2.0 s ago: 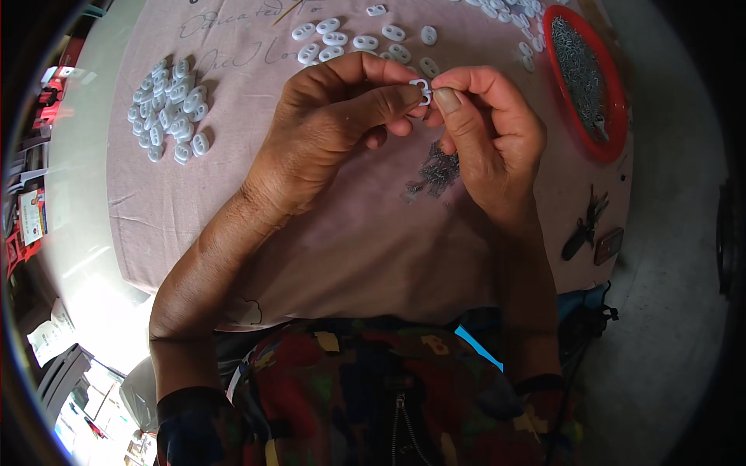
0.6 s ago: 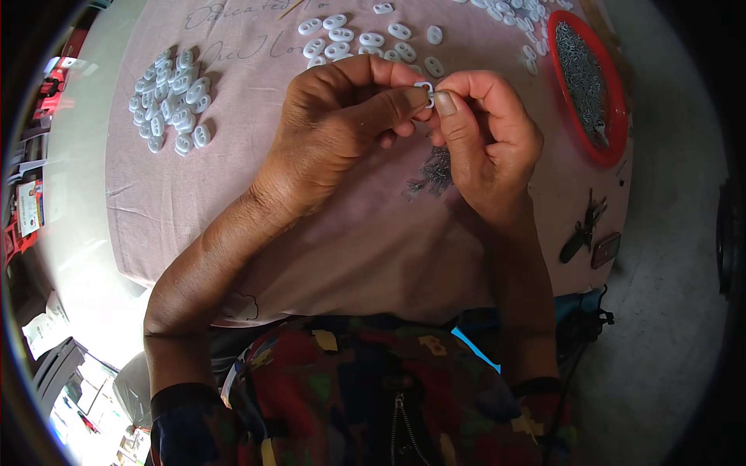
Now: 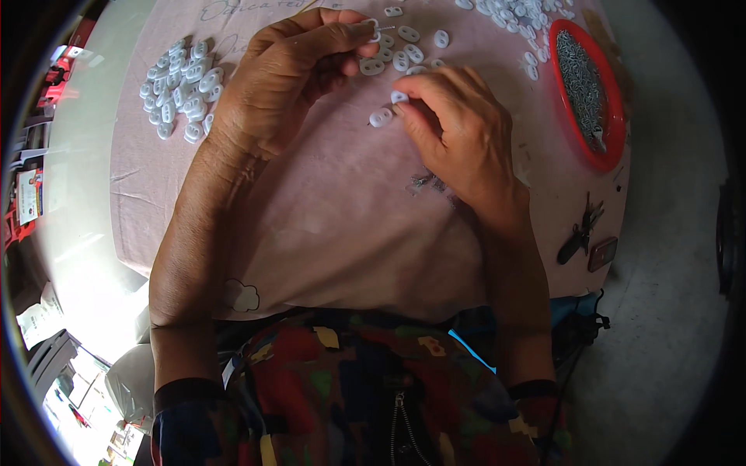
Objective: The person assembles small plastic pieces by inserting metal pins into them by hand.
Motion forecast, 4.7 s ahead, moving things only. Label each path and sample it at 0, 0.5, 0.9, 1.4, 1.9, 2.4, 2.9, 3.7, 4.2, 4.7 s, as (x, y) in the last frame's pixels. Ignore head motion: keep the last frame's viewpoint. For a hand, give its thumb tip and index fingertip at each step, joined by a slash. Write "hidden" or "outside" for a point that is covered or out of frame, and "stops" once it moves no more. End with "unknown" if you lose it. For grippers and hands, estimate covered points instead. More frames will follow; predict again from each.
white plastic cord-lock insert: (372, 30) (408, 68) (420, 72) (420, 72) (423, 74) (423, 80) (422, 83) (427, 80) stops
small metal spring: (387, 28) (423, 67) (435, 71) (436, 72) (437, 73) (437, 80) (433, 83) hidden hidden hidden
white oval two-hole cord-lock shell: (400, 98) (454, 77) (467, 66) (461, 70) (471, 74) (458, 77) (447, 81) (444, 78) stops
left hand: (346, 26)/(356, 23) (395, 66)/(402, 59) (409, 72)/(415, 64) (410, 73)/(417, 63) (410, 73)/(417, 63) (412, 80)/(420, 70) (418, 82)/(425, 72) (418, 81)/(425, 67) stops
right hand: (410, 104)/(405, 83) (464, 86)/(457, 65) (485, 75)/(466, 59) (476, 75)/(461, 62) (493, 79)/(470, 50) (463, 92)/(460, 53) (455, 96)/(452, 53) (452, 97)/(450, 57) (446, 97)/(445, 59) (429, 105)/(439, 57)

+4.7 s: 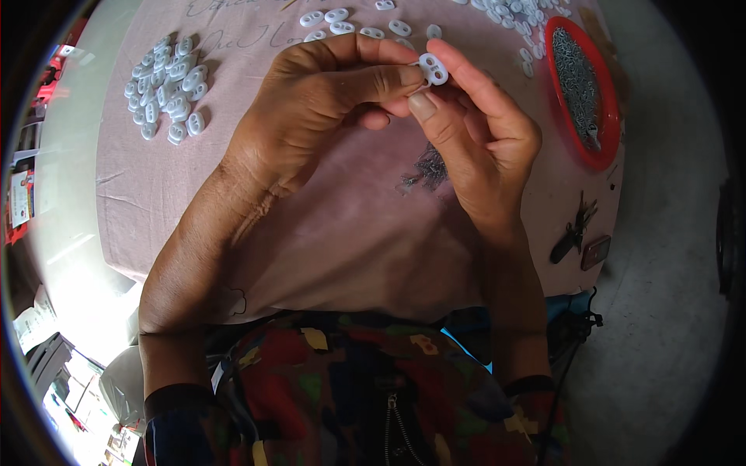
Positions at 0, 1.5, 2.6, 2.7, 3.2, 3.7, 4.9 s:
white plastic cord-lock insert: (421, 73) (433, 104) (434, 90) (436, 91) (428, 97) (435, 96) hidden
white oval two-hole cord-lock shell: (434, 70) (434, 92) (430, 78) (430, 78) (431, 83) (435, 85) (442, 77)
left hand: (407, 75)/(413, 61) (425, 80)/(424, 86) (413, 66)/(417, 80) (412, 63)/(418, 79) (420, 73)/(419, 89) (423, 68)/(422, 85) (369, 102)/(374, 94)
right hand: (421, 101)/(432, 51) (424, 110)/(433, 56) (428, 103)/(438, 87) (426, 103)/(436, 96) (428, 106)/(429, 115) (428, 104)/(439, 66) (461, 84)/(463, 64)

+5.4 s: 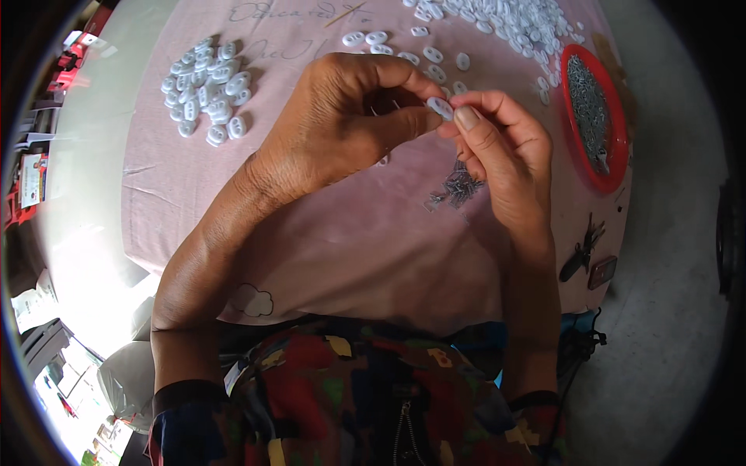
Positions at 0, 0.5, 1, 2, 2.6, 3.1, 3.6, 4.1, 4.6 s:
white oval two-hole cord-lock shell: (439, 108) hidden hidden hidden (426, 48) (433, 130) (437, 143) (445, 138) (440, 125)
thin greenish stick: (345, 14) hidden hidden hidden hidden (511, 121) (523, 139) (508, 128) (524, 128)
left hand: (430, 116)/(439, 101) (343, 103)/(340, 117) (307, 74)/(295, 81) outside (417, 44)/(409, 47) (430, 132)/(438, 117) (436, 140)/(440, 129) (445, 141)/(451, 127) (441, 116)/(444, 112)
right hand: (470, 107)/(457, 100) (350, 17)/(348, 10) (600, 98)/(598, 93) (620, 201)/(620, 207) (651, 173)/(650, 168) (501, 130)/(503, 117) (489, 145)/(507, 126) (478, 135)/(488, 132) (495, 133)/(504, 124)

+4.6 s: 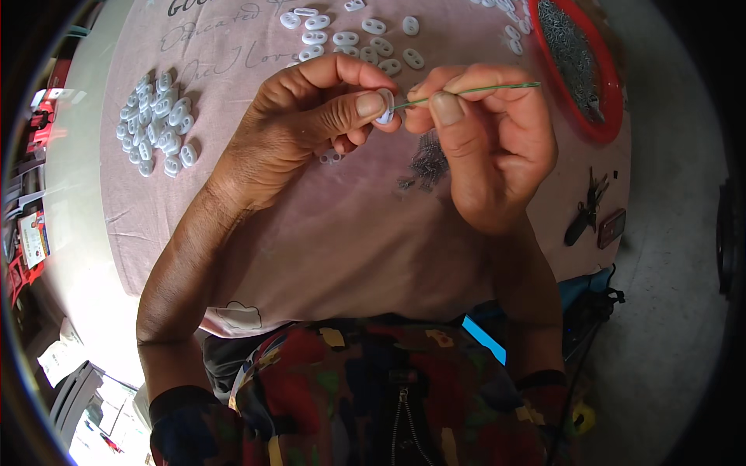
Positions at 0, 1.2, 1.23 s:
white oval two-hole cord-lock shell: (384, 106) (349, 104) (350, 104)
left hand: (378, 97)/(387, 90) (344, 94)/(354, 85) (337, 94)/(348, 84)
right hand: (443, 103)/(452, 90) (623, 105)/(622, 93) (639, 117)/(638, 104)

